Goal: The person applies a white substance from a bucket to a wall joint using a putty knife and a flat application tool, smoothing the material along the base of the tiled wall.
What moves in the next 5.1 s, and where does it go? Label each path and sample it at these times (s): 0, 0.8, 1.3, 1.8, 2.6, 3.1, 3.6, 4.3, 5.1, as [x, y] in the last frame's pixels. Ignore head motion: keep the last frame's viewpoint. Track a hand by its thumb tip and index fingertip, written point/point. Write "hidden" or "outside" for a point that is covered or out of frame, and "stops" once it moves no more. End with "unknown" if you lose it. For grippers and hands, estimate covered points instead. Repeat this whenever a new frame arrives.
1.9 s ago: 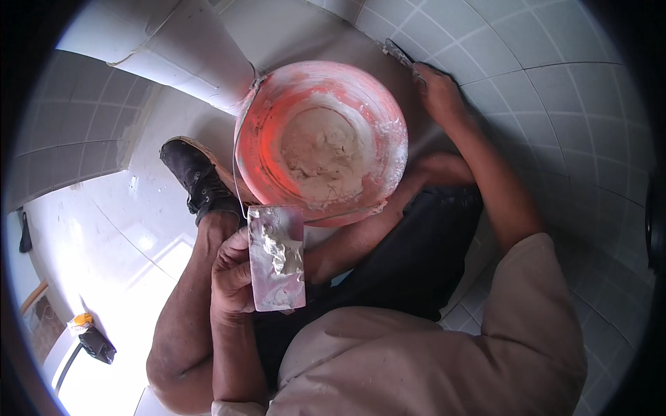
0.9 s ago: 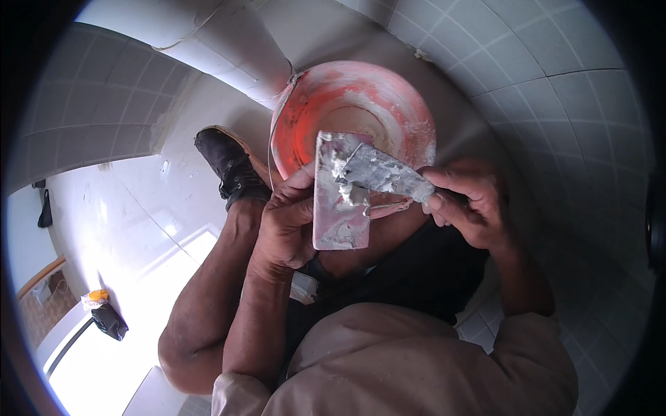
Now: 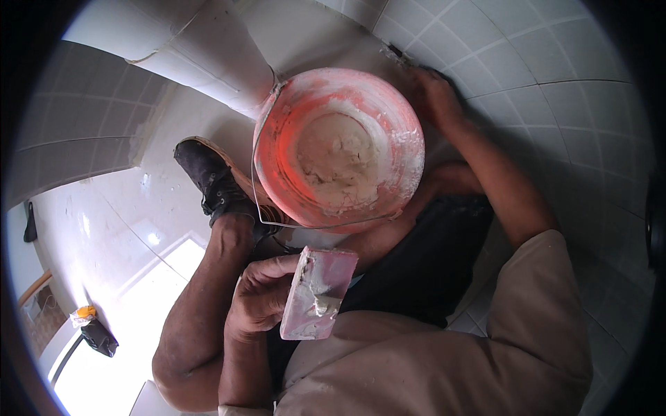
metal putty knife: [403, 61] [411, 62] [432, 75] [422, 71] [401, 217] [416, 119] [397, 51] [426, 66] [360, 146]
flat pink application tool: [318, 294] [317, 281] [308, 275] [306, 263] [320, 216] [349, 257] [315, 282] [282, 263] [317, 248]
left hand: [291, 302]/[311, 259] [295, 290]/[312, 248] [282, 284]/[301, 242] [288, 271]/[300, 232] [301, 227]/[316, 183] [327, 267]/[344, 221] [290, 292]/[309, 250] [262, 276]/[276, 230] [305, 256]/[308, 210]
right hand: [422, 84]/[411, 69] [422, 81]/[421, 70] [442, 96]/[441, 82] [431, 89]/[432, 78] [433, 238]/[420, 213] [443, 154]/[439, 129] [414, 71]/[404, 58] [443, 86]/[440, 73] [369, 138]/[374, 136]

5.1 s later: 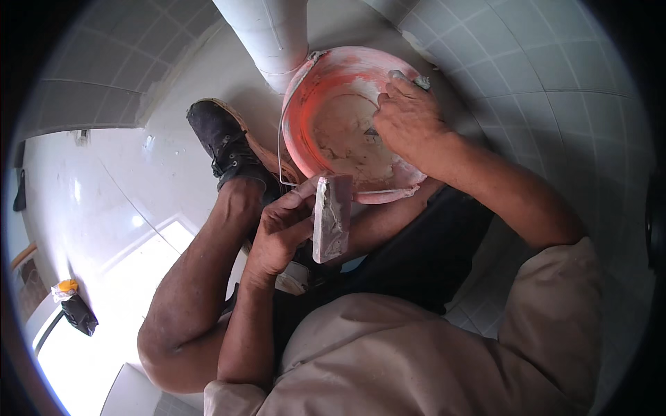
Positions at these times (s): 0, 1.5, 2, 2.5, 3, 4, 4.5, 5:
metal putty knife: [379, 127] [451, 152] [434, 182] [454, 194] [414, 206] [433, 201] [461, 74] [408, 44]
flat pink application tool: [332, 218] [357, 199] [406, 176] [368, 177] [350, 187] [361, 203] [355, 240] [328, 251]
orange-red plastic bucket: [359, 125] [381, 144] stops
left hand: [320, 225]/[326, 179] [342, 212]/[348, 174] [389, 186]/[397, 146] [352, 191]/[362, 147] [337, 201]/[347, 160] [343, 216]/[358, 164] [335, 251]/[356, 204] [303, 258]/[321, 210]
right hand: [389, 120]/[392, 119] [470, 179]/[468, 154] [454, 215]/[455, 186] [464, 217]/[466, 191] [438, 226]/[428, 207] [455, 217]/[458, 198] [474, 108]/[474, 86] [421, 60]/[413, 49]

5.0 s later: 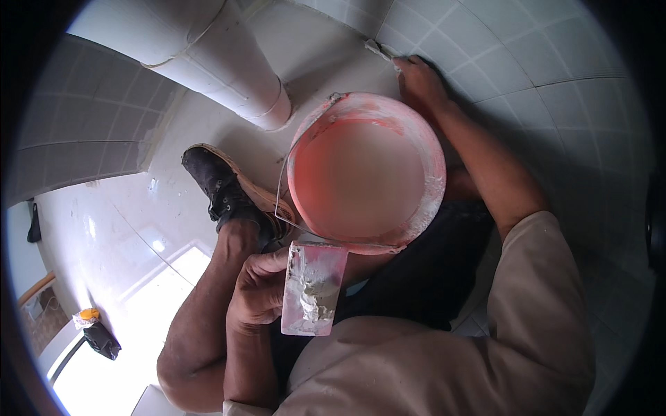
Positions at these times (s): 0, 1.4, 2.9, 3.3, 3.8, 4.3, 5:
metal putty knife: [389, 57] [393, 56] [424, 110] [380, 51] [375, 41] [371, 44] [367, 47]
flat pink application tool: [313, 290] [304, 264] [358, 261] [300, 277] [298, 274] stops
left hand: [290, 298]/[306, 252] [282, 277]/[296, 229] [334, 272]/[348, 227] [277, 291]/[287, 241] [273, 285]/[283, 237] [270, 281]/[279, 234] [274, 280]/[286, 236]
right hand: [405, 72]/[395, 62] [398, 68]/[402, 61] [441, 145]/[438, 122] [390, 62]/[386, 48] [390, 58]/[387, 48] [378, 59]/[377, 49] [372, 61]/[375, 48]

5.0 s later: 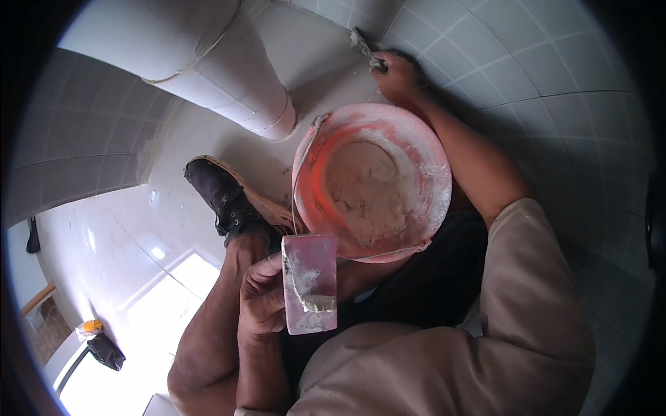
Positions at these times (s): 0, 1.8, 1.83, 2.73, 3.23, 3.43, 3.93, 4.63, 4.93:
metal putty knife: [367, 53] [443, 204] [447, 203] [439, 213] [428, 221] [412, 260] [402, 86] [361, 40] [360, 36]
flat pink application tool: [310, 284] [332, 202] [339, 203] [355, 239] [359, 244] [353, 223] [361, 294] [318, 300] [313, 301]
left hand: [290, 294]/[298, 250] [320, 223]/[328, 182] [323, 222]/[332, 181] [343, 254]/[353, 204] [345, 248]/[355, 212] [339, 233]/[344, 193] [344, 305]/[359, 266] [302, 309]/[312, 270] [296, 311]/[306, 272]
right hand: [372, 67]/[374, 53] [454, 233]/[452, 213] [459, 228]/[462, 204] [460, 233]/[466, 218] [446, 240]/[449, 225] [436, 263]/[434, 256] [430, 118]/[418, 94] [373, 51]/[374, 45] [374, 52]/[371, 41]

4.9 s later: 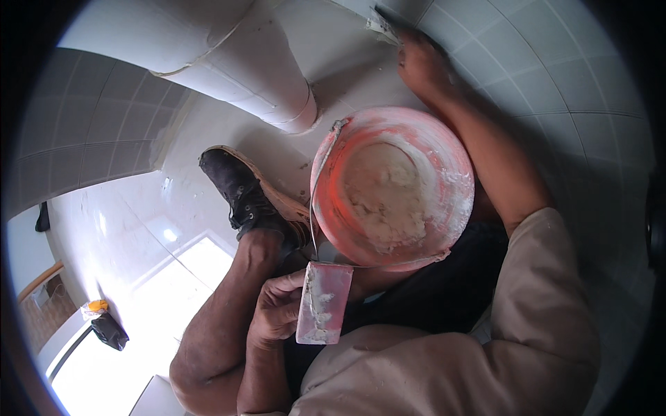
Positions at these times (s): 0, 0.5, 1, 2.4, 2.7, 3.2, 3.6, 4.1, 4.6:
metal putty knife: [388, 31] [386, 39] [389, 41] [453, 99] [507, 126] [458, 213] [459, 203] [465, 99] [425, 64]
flat pink application tool: [324, 304] [323, 297] [324, 298] [324, 294] [339, 256] [346, 217] [370, 231] [360, 282] [323, 309]
left hand: [305, 313]/[319, 273] [303, 306]/[316, 266] [300, 310]/[317, 269] [310, 306]/[319, 263] [328, 266]/[335, 229] [336, 233]/[343, 189] [355, 241]/[363, 193] [338, 295]/[356, 245] [301, 318]/[312, 280]
right hand: [402, 49]/[399, 37] [392, 55]/[396, 46] [395, 61]/[397, 50] [448, 113]/[452, 100] [510, 143]/[509, 119] [479, 233]/[472, 212] [476, 237]/[481, 212] [477, 123]/[477, 101] [436, 79]/[433, 69]

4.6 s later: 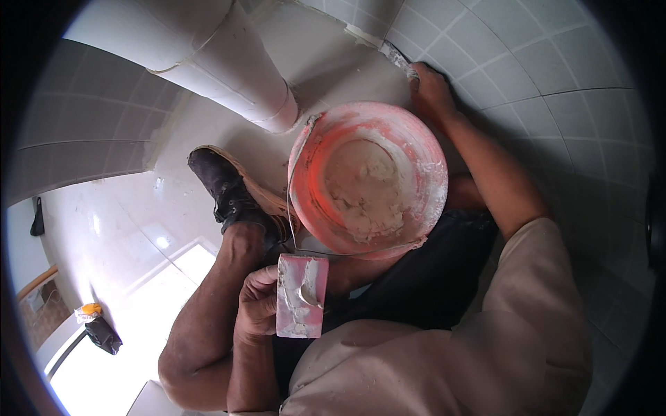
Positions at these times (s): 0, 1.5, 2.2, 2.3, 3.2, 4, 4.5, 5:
metal putty knife: [403, 63] [384, 50] [362, 39] [362, 38] [358, 46] [376, 54] [404, 75] [439, 96]
flat pink application tool: [302, 296] [304, 285] [298, 280] [297, 279] [301, 281] stops
left hand: [280, 305]/[291, 268] [282, 293]/[295, 255] [278, 290]/[293, 253] [277, 290]/[292, 253] [277, 290]/[291, 254] [280, 289]/[295, 252] [283, 293]/[296, 254] [290, 294]/[303, 253]
right hand: [414, 78]/[411, 68] [397, 67]/[398, 56] [368, 55]/[374, 46] [366, 52]/[371, 44] [356, 56]/[364, 47] [375, 70]/[384, 59] [402, 90]/[411, 80] [441, 113]/[444, 106]

